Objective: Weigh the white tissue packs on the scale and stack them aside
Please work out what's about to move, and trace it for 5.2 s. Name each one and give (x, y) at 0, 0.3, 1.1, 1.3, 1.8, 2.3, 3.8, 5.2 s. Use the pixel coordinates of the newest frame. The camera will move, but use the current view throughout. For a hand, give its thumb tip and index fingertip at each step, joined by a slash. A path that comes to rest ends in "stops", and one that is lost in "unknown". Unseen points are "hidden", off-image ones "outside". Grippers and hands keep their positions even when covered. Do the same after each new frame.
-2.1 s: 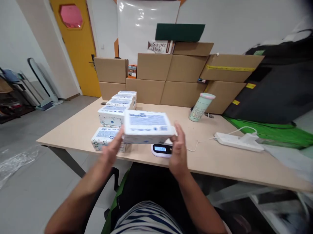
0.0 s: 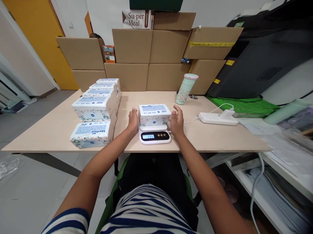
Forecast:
white tissue pack: (154, 114) (154, 114) (154, 114) (154, 114) (154, 114) (154, 114) (154, 114) (148, 92)
right hand: (173, 111)/(172, 105) (179, 110)/(179, 105) (179, 110)/(181, 103) (178, 110)/(181, 103) (179, 110)/(181, 103) (180, 110)/(182, 103) (178, 114)/(180, 104) (150, 95)/(150, 94)

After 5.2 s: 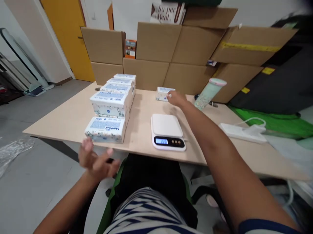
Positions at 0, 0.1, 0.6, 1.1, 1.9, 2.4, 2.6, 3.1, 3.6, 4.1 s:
white tissue pack: (165, 94) (167, 93) (163, 95) (159, 92) (165, 92) stops
white tissue pack: (106, 129) (106, 129) (106, 129) (106, 129) (123, 126) (173, 122) (169, 119) stops
left hand: (119, 163)/(103, 149) (106, 147)/(89, 134) (71, 130)/(74, 118) unknown
right hand: (167, 98)/(167, 96) (173, 101)/(174, 97) (164, 100)/(164, 93) (162, 98)/(162, 90) (128, 132)/(132, 102) (176, 126)/(174, 113) (174, 125)/(180, 109) (194, 114)/(186, 106) (196, 113)/(183, 106) (210, 114)/(197, 106)

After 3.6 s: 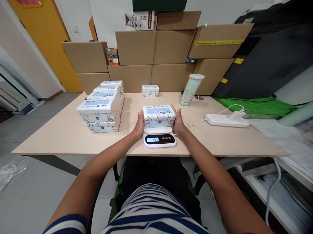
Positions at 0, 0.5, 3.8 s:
left hand: (138, 109)/(146, 106) (133, 107)/(136, 105) (129, 107)/(124, 105)
right hand: (180, 106)/(169, 102) (193, 105)/(182, 99) unknown

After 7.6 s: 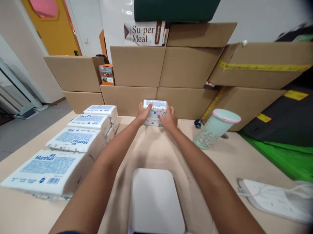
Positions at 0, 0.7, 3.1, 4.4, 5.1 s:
white tissue pack: (49, 173) (49, 173) (165, 187) (165, 179) (165, 179)
right hand: (159, 114)/(166, 103) (173, 158)/(189, 132) (175, 210)/(180, 159) (239, 178)/(213, 157) (235, 177)/(211, 156)

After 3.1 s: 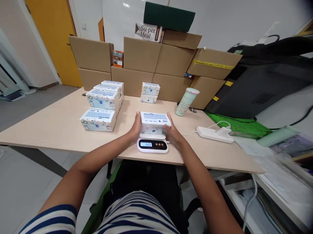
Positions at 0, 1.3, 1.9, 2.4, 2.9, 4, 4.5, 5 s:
white tissue pack: (155, 123) (155, 123) (155, 123) (153, 111) (148, 102) stops
left hand: (137, 111)/(146, 110) (124, 108)/(128, 109) (124, 107)/(129, 109) (137, 98)/(144, 99) (137, 96)/(138, 98) unknown
right hand: (160, 125)/(164, 113) (191, 115)/(183, 114) (190, 116)/(182, 113) (153, 118)/(158, 103) (152, 108)/(153, 102) (156, 109)/(162, 99) (127, 121)/(127, 113) (112, 122)/(117, 112)

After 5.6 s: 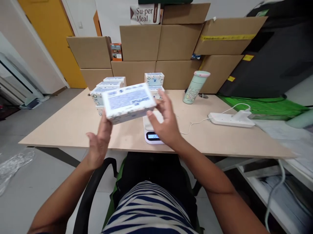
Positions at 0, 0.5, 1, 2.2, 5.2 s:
white tissue pack: (129, 103) (158, 114) stops
left hand: (92, 132)/(114, 107) (134, 110)/(141, 106) (134, 102)/(140, 102) unknown
right hand: (145, 111)/(154, 90) (169, 115)/(178, 103) unknown

